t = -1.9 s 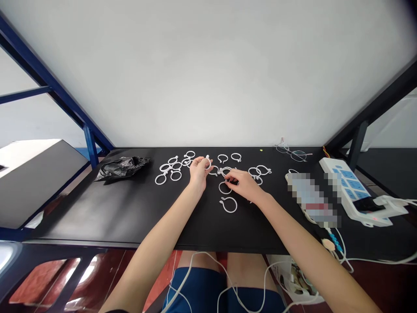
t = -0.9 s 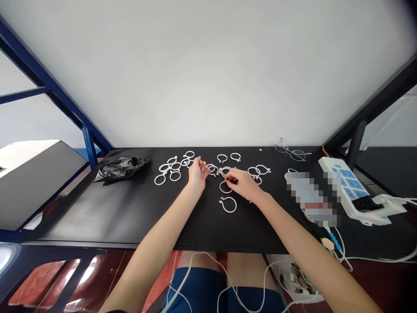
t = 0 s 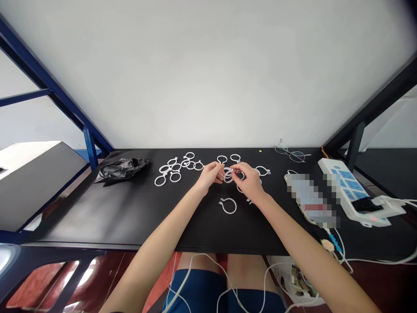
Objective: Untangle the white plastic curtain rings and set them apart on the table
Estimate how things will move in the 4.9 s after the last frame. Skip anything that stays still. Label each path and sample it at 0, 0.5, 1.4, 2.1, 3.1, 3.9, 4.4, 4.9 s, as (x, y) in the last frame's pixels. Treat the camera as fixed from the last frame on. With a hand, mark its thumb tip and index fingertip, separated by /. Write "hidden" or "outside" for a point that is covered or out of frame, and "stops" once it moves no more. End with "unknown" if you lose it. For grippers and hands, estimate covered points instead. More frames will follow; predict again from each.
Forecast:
left hand: (226, 164)/(223, 171) (231, 166)/(232, 173) (231, 166)/(231, 176) (230, 167)/(229, 177) (233, 176)/(230, 182) stops
right hand: (234, 171)/(230, 171) (234, 170)/(231, 168) (230, 172)/(229, 171) (230, 173)/(229, 171) (231, 178)/(226, 175) (231, 178)/(226, 175) (232, 180)/(228, 177) (232, 181)/(228, 178)

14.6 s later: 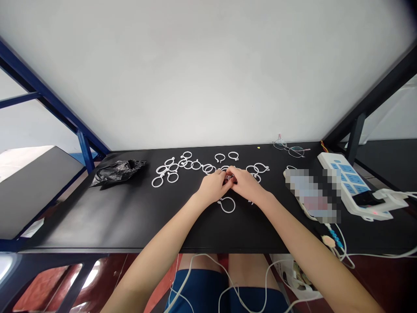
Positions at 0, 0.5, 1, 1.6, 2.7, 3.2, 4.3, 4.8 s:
left hand: (232, 179)/(227, 180) (232, 179)/(227, 180) (232, 179)/(227, 180) (232, 178)/(228, 181) (227, 175)/(230, 173) (228, 174)/(230, 172) (226, 178)/(227, 179) (226, 178)/(227, 179)

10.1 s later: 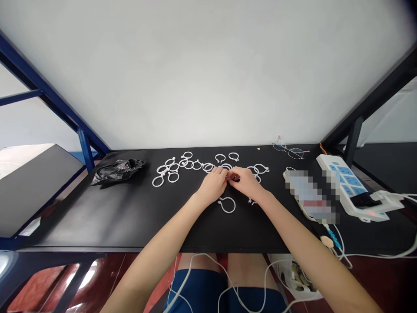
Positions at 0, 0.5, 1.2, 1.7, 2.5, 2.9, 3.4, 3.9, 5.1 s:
white plastic curtain ring: (226, 170) (226, 170) (224, 172) (223, 174) (222, 176) (222, 176) (221, 176) (219, 174) (209, 169)
left hand: (224, 179)/(228, 179) (225, 177)/(229, 175) (224, 177)/(226, 175) (224, 178)/(224, 182) (222, 179)/(222, 184) (221, 179)/(222, 185) (221, 179)/(222, 185) (219, 173)/(218, 177) (217, 173)/(215, 172)
right hand: (230, 180)/(228, 180) (229, 176)/(229, 176) (226, 179)/(229, 175) (225, 180)/(227, 177) (225, 180)/(226, 178) (224, 180)/(226, 180) (224, 180)/(225, 180) (225, 177)/(225, 177) (241, 159)/(242, 161)

